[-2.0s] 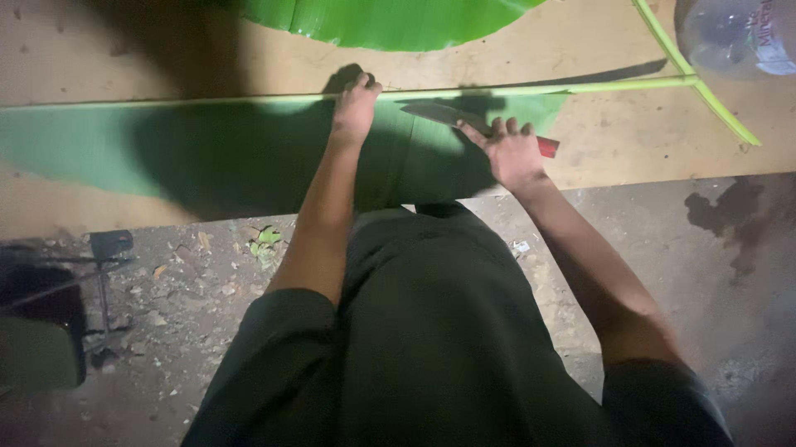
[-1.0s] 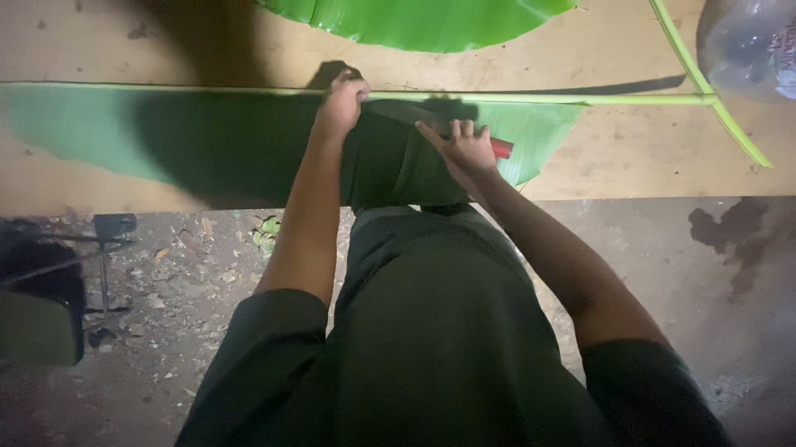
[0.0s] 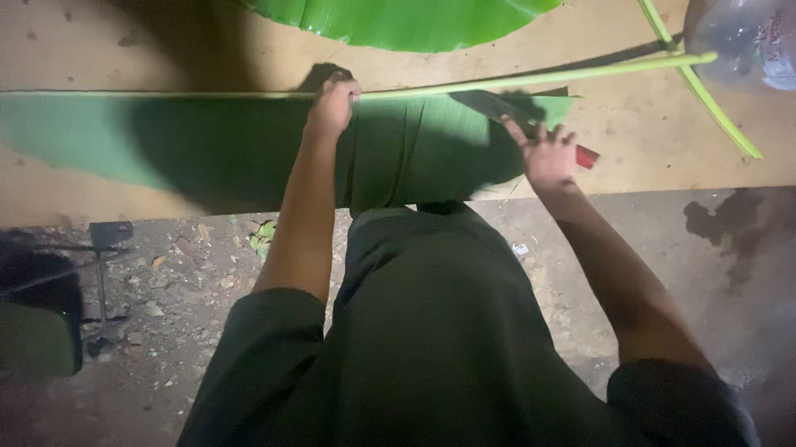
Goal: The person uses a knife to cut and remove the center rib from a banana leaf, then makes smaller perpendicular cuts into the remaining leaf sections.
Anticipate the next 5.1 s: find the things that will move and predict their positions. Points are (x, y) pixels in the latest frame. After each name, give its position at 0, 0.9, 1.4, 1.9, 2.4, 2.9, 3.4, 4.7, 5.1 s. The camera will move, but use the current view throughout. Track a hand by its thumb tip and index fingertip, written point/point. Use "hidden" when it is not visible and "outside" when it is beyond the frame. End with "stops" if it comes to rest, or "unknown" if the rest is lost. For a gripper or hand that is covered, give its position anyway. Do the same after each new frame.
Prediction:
red-handled knife: (524, 128) (464, 122) (459, 123) (523, 125) (560, 129) (492, 132) (450, 122) (532, 127) (503, 128)
banana leaf half with center rib: (274, 145) (276, 144) (276, 147) (269, 150) (268, 149) (299, 149) (311, 146) (299, 146) (305, 149)
right hand: (532, 145)/(506, 111) (481, 143)/(445, 114) (470, 144)/(441, 113) (533, 141)/(506, 110) (568, 148)/(544, 116) (507, 161)/(478, 124) (469, 147)/(434, 117) (539, 145)/(515, 112) (518, 148)/(488, 116)

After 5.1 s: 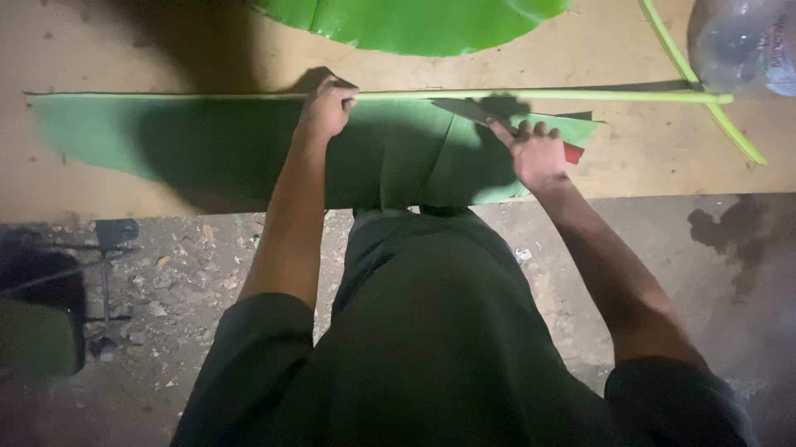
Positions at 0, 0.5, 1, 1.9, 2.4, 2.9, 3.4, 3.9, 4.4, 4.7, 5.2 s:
red-handled knife: (506, 128) (475, 119) (468, 114) (436, 118) (506, 117) (560, 119) (466, 109) (429, 111) (520, 111) (555, 117) (447, 114)
banana leaf half with center rib: (308, 148) (321, 149) (335, 148) (336, 150) (325, 147) (308, 147) (303, 148) (306, 153) stops
left hand: (349, 101)/(356, 88) (344, 99)/(349, 92) (352, 100)/(352, 91) (353, 87)/(348, 84) (346, 92)/(345, 88) (308, 94)/(312, 90) (326, 101)/(338, 87) (329, 108)/(342, 93) (325, 105)/(340, 93) (336, 103)/(341, 96) (339, 103)/(344, 99)
right hand: (521, 149)/(492, 116) (493, 137)/(457, 109) (487, 136)/(452, 110) (447, 140)/(419, 108) (515, 136)/(489, 104) (571, 134)/(543, 107) (491, 128)/(448, 104) (446, 127)/(410, 104) (527, 126)/(500, 101) (563, 133)/(537, 107) (466, 131)/(428, 108)

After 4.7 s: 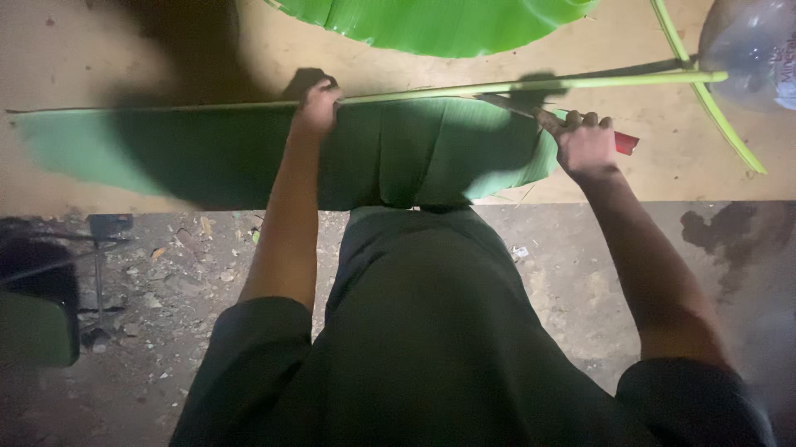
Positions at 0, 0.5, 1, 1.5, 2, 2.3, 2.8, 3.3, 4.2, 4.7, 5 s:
red-handled knife: (557, 120) (449, 116) (438, 110) (557, 117) (559, 122) (505, 126) (471, 117) (462, 118) (446, 120) (467, 121) (522, 123)
banana leaf half with center rib: (302, 153) (306, 154) (307, 155) (303, 161) (302, 159) (307, 149) (334, 144) (352, 147) stops
left hand: (335, 104)/(339, 96) (337, 104)/(342, 99) (333, 105)/(343, 100) (331, 111)/(344, 100) (316, 104)/(319, 98) (338, 97)/(340, 91) (348, 95)/(347, 89) (367, 95)/(370, 91) (356, 96)/(367, 93) (354, 93)/(366, 83) (353, 93)/(362, 85)
right hand: (565, 136)/(539, 109) (468, 133)/(430, 109) (462, 129)/(420, 102) (570, 128)/(539, 106) (572, 137)/(543, 112) (524, 139)/(494, 115) (488, 136)/(459, 105) (479, 135)/(448, 109) (465, 165)/(431, 113) (482, 152)/(454, 108) (530, 138)/(508, 108)

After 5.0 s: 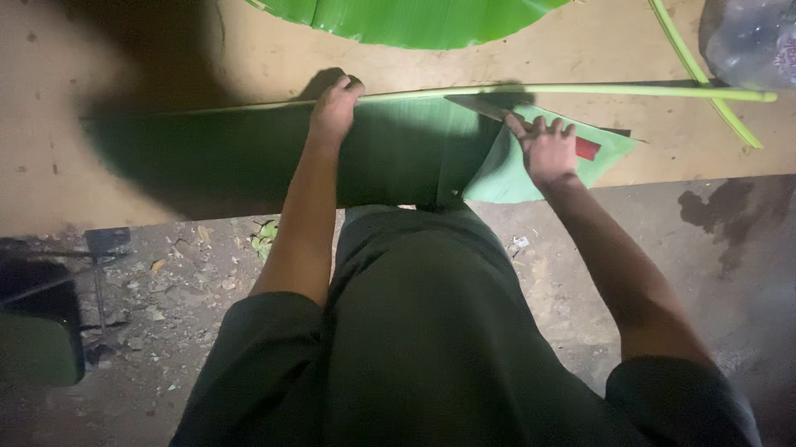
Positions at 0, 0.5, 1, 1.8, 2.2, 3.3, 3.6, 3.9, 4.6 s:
red-handled knife: (522, 123) (483, 124) (440, 122) (465, 123) (518, 122) (445, 122) (441, 121) (473, 120) (497, 128)
right hand: (531, 139)/(507, 108) (504, 140)/(468, 115) (453, 147)/(421, 118) (476, 146)/(449, 113) (528, 141)/(504, 111) (466, 146)/(426, 117) (452, 139)/(422, 114) (487, 142)/(458, 107) (518, 145)/(486, 118)

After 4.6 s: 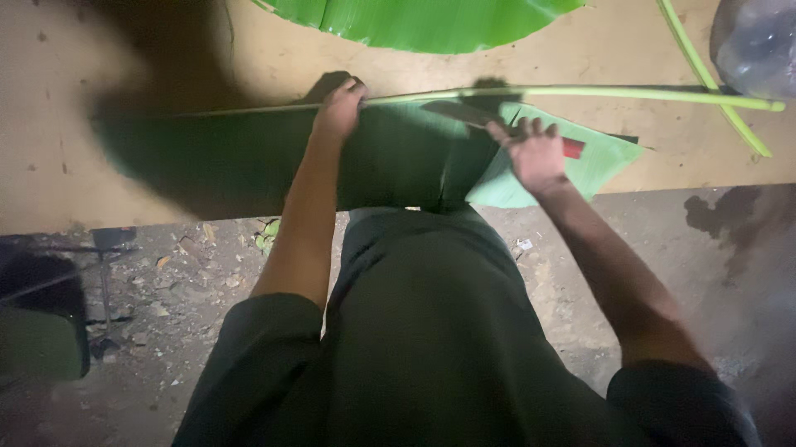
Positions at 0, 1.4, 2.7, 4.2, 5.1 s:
red-handled knife: (504, 128) (536, 124) (510, 118) (457, 112) (466, 110)
banana leaf half with center rib: (361, 154) (353, 154) (360, 156) (368, 154) (386, 139)
left hand: (355, 100)/(364, 93) (351, 107)/(361, 100) (354, 107)/(370, 94) (259, 117)/(266, 109) (372, 93)/(376, 77)
right hand: (525, 145)/(493, 118) (549, 141)/(523, 112) (529, 130)/(498, 109) (486, 122)/(440, 105) (483, 125)/(452, 94)

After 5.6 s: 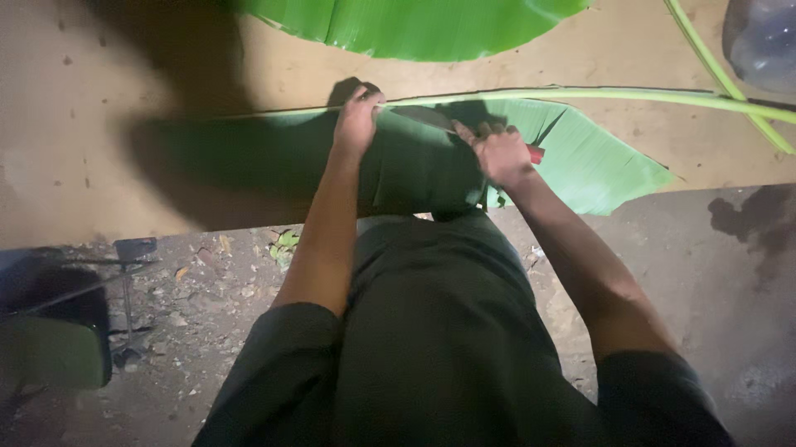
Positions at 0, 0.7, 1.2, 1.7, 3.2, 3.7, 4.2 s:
red-handled knife: (468, 133) (463, 130) (458, 133) (455, 130) (463, 130) (506, 127) (506, 135)
left hand: (376, 109)/(382, 99) (372, 111)/(374, 107) (372, 116)/(369, 110) (356, 117)/(369, 98) (362, 115)/(371, 101) (358, 118)/(366, 102) (357, 122)/(363, 112)
right hand: (484, 153)/(458, 120) (479, 144)/(439, 124) (474, 147)/(435, 126) (469, 148)/(431, 121) (478, 150)/(439, 124) (519, 144)/(484, 117) (521, 148)/(486, 126)

